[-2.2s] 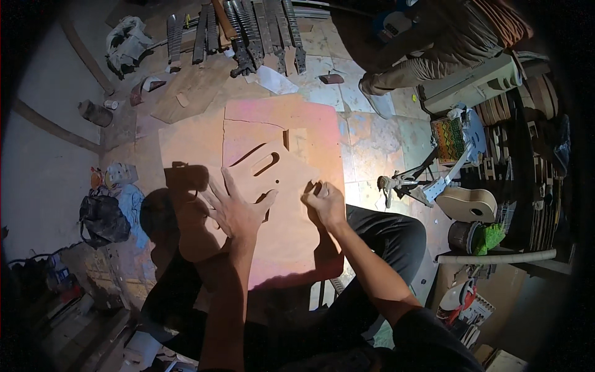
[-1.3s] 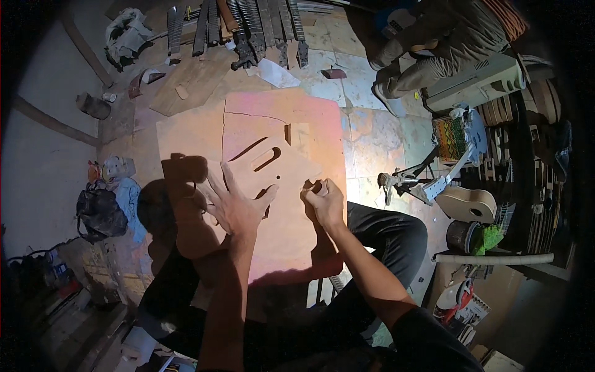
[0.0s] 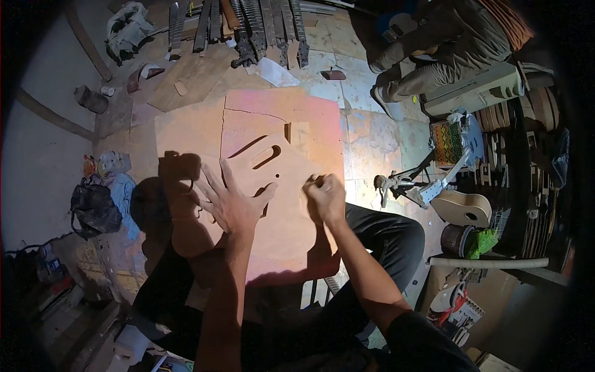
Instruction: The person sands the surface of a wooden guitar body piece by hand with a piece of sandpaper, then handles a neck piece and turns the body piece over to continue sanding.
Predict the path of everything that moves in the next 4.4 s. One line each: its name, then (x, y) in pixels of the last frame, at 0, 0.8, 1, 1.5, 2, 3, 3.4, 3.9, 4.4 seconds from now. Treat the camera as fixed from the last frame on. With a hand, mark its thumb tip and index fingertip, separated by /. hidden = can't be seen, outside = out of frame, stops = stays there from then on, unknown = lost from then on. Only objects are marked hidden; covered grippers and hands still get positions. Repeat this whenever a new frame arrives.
small dark sandpaper piece: (317, 181) (313, 187) (355, 172) (372, 188) (355, 186) (314, 182) (310, 191) (311, 193) (313, 182)
left hand: (270, 187)/(221, 159) (270, 188)/(220, 161) (269, 185)/(224, 161) (326, 211)/(295, 184) (308, 201)/(284, 171) (278, 190)/(249, 161) stops
right hand: (308, 185)/(319, 187) (303, 188)/(314, 193) (342, 168)/(347, 176) (352, 187)/(353, 186) (341, 183)/(340, 182) (307, 188)/(313, 190) (304, 197)/(312, 197) (301, 202)/(314, 203) (301, 195)/(314, 196)

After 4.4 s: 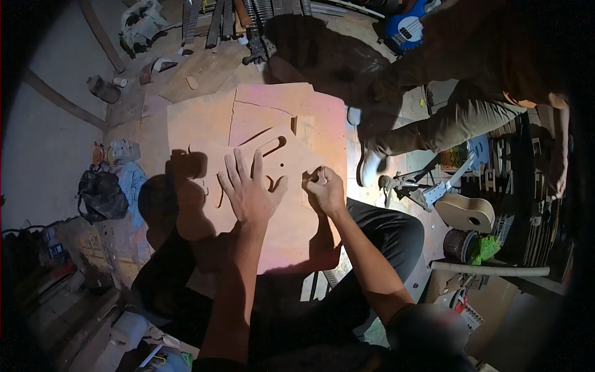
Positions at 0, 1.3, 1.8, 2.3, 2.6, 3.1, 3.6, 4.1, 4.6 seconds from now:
small dark sandpaper piece: (315, 175) (319, 197) (316, 189) (317, 175) (319, 169) (336, 172) (326, 167) stops
right hand: (304, 186)/(315, 188) (306, 200)/(320, 202) (306, 198)/(319, 198) (312, 179)/(321, 186) (310, 174)/(321, 178) (319, 171)/(324, 178) (312, 170)/(320, 175) stops

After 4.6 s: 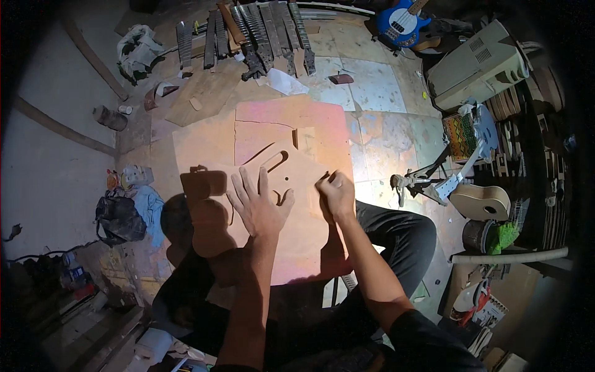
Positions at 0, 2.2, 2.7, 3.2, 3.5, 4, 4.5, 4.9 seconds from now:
wooden guitar body: (262, 201) (258, 196) (258, 196) (258, 196) (257, 194) (261, 200) (267, 220) (280, 240)
small dark sandpaper piece: (331, 178) (361, 175) (355, 177) (338, 191) (330, 196) (332, 198) (337, 215) (327, 227)
left hand: (289, 193)/(261, 167) (331, 232)/(316, 211) (243, 218)/(207, 208) (205, 199)/(200, 197) (198, 197)/(196, 199) (208, 201)/(203, 201) (201, 243)/(188, 234) (238, 291)/(211, 274)
right hand: (319, 183)/(329, 187) (349, 182)/(348, 175) (344, 186)/(344, 183) (325, 199)/(331, 204) (318, 207)/(321, 210) (320, 207)/(322, 211) (322, 225)/(320, 226) (315, 238)/(312, 236)

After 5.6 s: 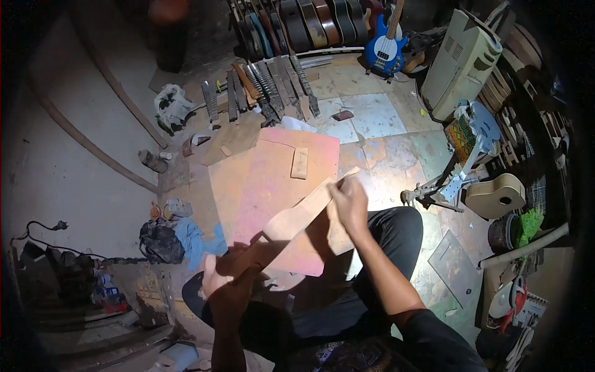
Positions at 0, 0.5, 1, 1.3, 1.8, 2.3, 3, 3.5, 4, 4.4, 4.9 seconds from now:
wooden guitar body: (279, 234) (287, 238) (263, 225) (254, 219) (257, 213) (256, 235) (268, 247) (270, 246) (267, 197) (274, 201) (267, 206)
left hand: (253, 272)/(240, 262) (263, 278)/(247, 265) (237, 251)/(225, 244) (236, 222)/(224, 208) (227, 214)/(216, 199) (183, 238)/(202, 220) (195, 256)/(214, 244) (193, 252)/(216, 241) (217, 182)/(222, 179) (247, 226)/(243, 231) (246, 231)/(237, 238)
right hand: (330, 187)/(341, 191) (323, 187)/(340, 191) (335, 167)/(347, 162) (298, 194)/(300, 172) (293, 211)/(301, 180) (319, 255)/(314, 223) (315, 269)/(300, 241) (317, 270)/(309, 231) (311, 229)/(319, 209) (299, 190)/(309, 197) (300, 205)/(302, 193)

